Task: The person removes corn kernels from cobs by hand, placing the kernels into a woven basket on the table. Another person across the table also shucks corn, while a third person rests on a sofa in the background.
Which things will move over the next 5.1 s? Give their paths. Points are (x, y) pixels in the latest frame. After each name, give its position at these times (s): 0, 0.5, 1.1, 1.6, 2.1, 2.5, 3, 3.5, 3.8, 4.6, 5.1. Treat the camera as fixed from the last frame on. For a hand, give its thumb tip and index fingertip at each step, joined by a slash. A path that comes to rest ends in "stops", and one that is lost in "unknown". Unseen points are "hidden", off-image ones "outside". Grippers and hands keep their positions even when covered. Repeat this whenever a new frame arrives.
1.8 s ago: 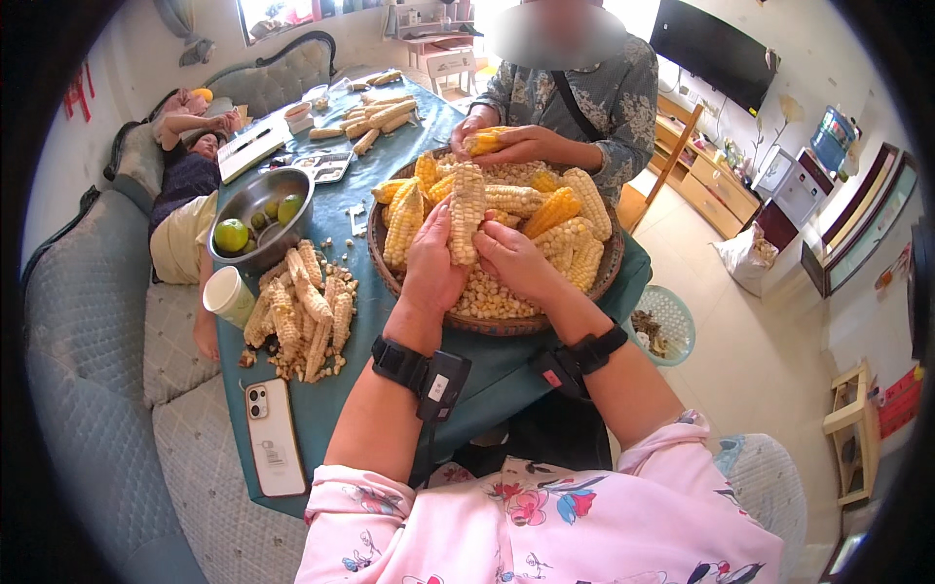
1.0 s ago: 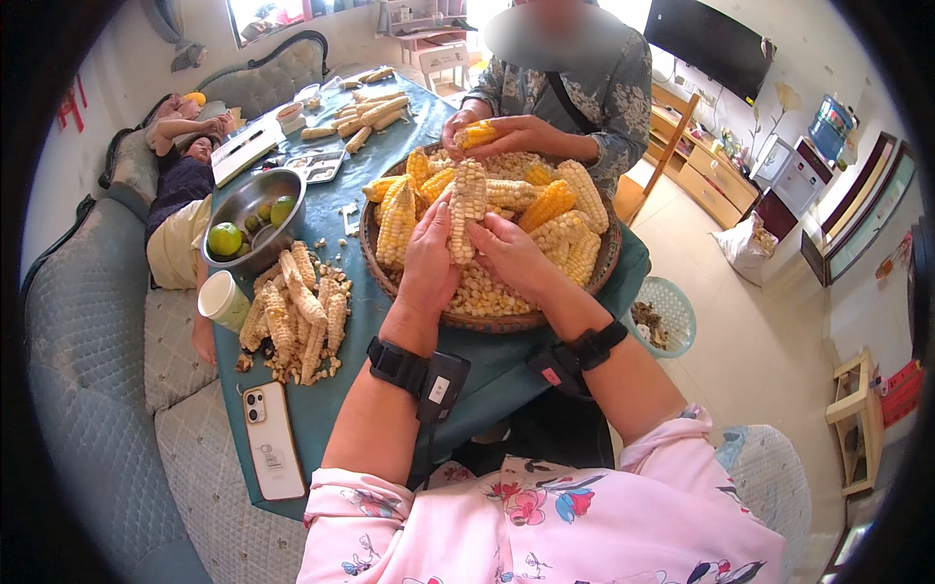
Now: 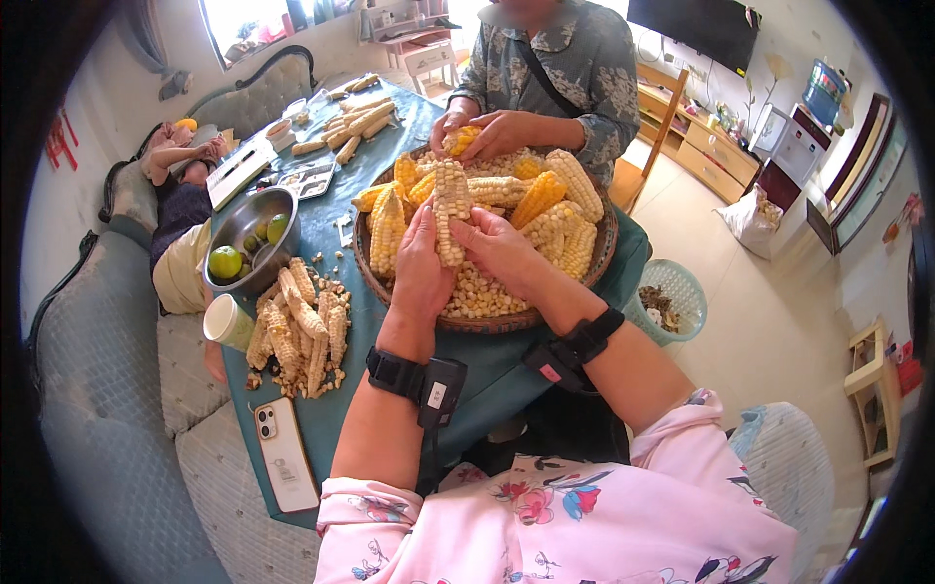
pale white corn cob: (451, 212) (445, 213) (449, 213) (446, 213) (451, 212) (448, 212) (432, 207) (441, 203) (448, 205) (467, 187) (475, 189)
left hand: (424, 209)/(447, 189) (422, 207)/(444, 190) (423, 210)/(447, 193) (422, 210)/(443, 191) (427, 209)/(443, 188) (427, 209)/(439, 186) (413, 207)/(438, 190) (425, 207)/(441, 186) (429, 206)/(447, 185) (459, 212)/(461, 192) (451, 212)/(471, 219)
right hand: (451, 221)/(440, 221) (453, 212)/(439, 214) (457, 218)/(444, 223) (455, 225)/(444, 229) (454, 213)/(442, 220) (454, 218)/(445, 227) (445, 239)/(455, 242) (446, 236)/(455, 224) (450, 238)/(446, 222) (478, 216)/(484, 214) (464, 219)/(477, 226)

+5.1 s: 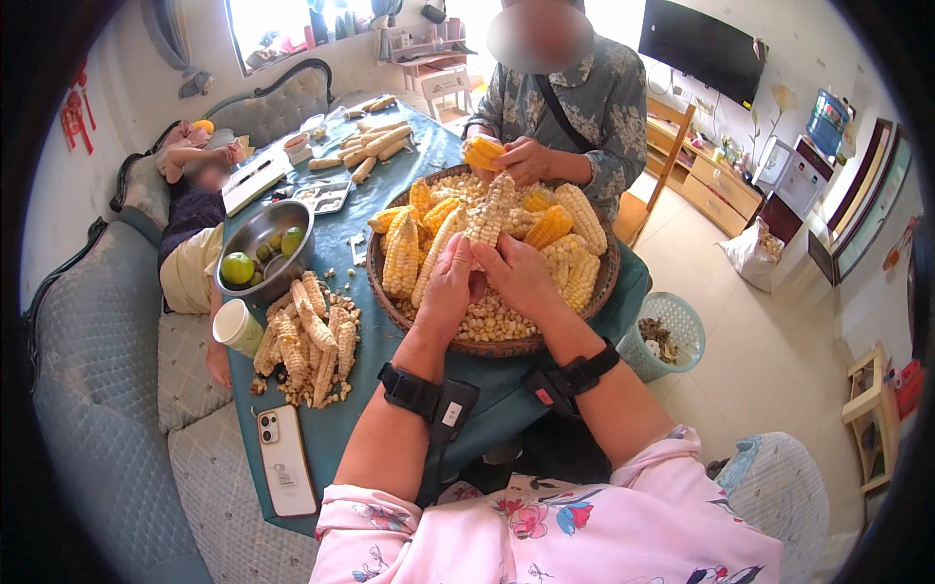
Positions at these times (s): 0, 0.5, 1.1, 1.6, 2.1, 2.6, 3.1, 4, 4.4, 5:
left hand: (464, 238)/(483, 246) (451, 236)/(474, 242) (442, 233)/(468, 241) (445, 233)/(473, 241) (442, 233)/(472, 238) (450, 236)/(477, 236) (455, 238)/(480, 236) (445, 236)/(472, 237) (446, 234)/(473, 232) (453, 238)/(481, 242)
right hand: (476, 245)/(487, 253) (481, 248)/(477, 253) (472, 250)/(473, 251) (482, 245)/(478, 257) (476, 251)/(478, 256) (484, 240)/(474, 246) (480, 241)/(471, 246) (482, 248)/(479, 254) (495, 230)/(491, 239) (497, 232)/(480, 245)

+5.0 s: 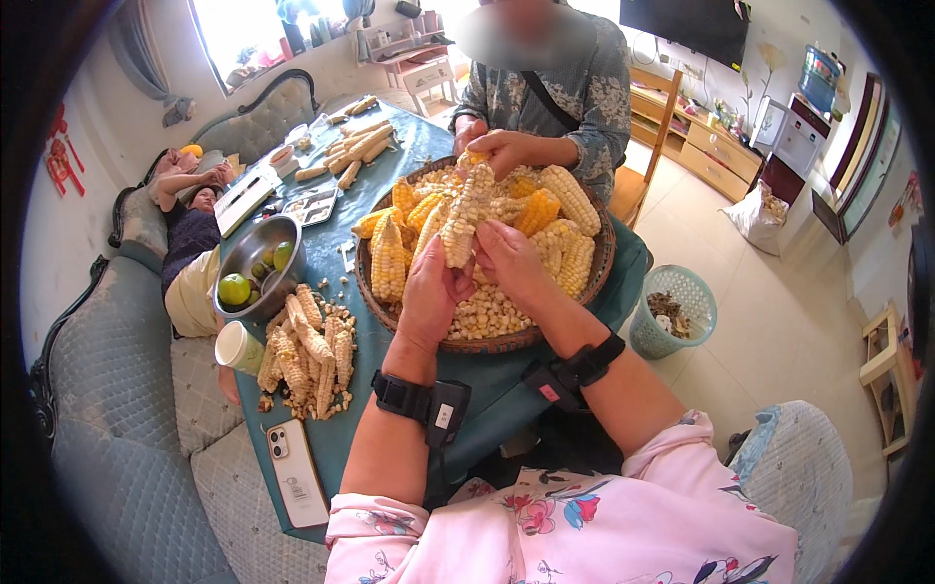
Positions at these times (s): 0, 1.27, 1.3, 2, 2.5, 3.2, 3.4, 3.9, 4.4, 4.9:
pale white corn cob: (466, 216) (473, 218) (474, 218) (454, 212) (471, 216) (453, 209) (448, 208) (474, 218) (459, 210) (471, 212)
left hand: (436, 236)/(465, 237) (436, 236)/(465, 234) (437, 236)/(465, 236) (424, 235)/(453, 230) (439, 236)/(467, 235) (426, 234)/(452, 227) (422, 235)/(448, 227) (444, 237)/(471, 235) (435, 234)/(458, 226) (449, 237)/(467, 228)
right hand: (480, 225)/(465, 240) (480, 218)/(467, 239) (479, 219)/(466, 239) (474, 234)/(479, 238) (477, 225)/(476, 237) (494, 219)/(477, 216) (491, 214)/(478, 219) (490, 216)/(485, 233) stops

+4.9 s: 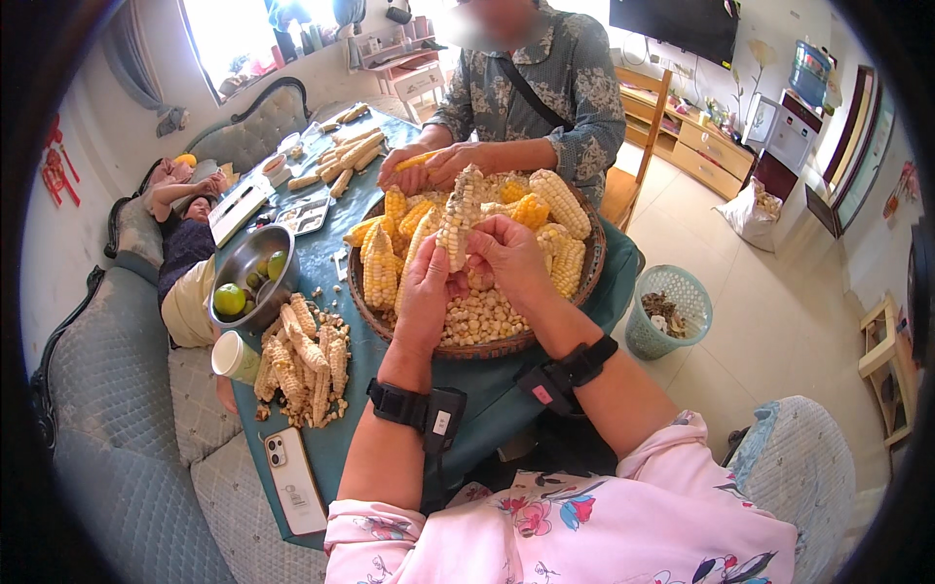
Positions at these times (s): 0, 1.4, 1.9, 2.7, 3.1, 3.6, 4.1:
left hand: (439, 245)/(457, 235) (417, 241)/(444, 236) (416, 240)/(442, 235) (435, 242)/(454, 226) stops
right hand: (470, 232)/(470, 236) (487, 230)/(480, 224) (479, 232)/(478, 226) (457, 247)/(467, 262) (456, 252)/(457, 261) (467, 236)/(460, 264) (456, 249)/(467, 261)

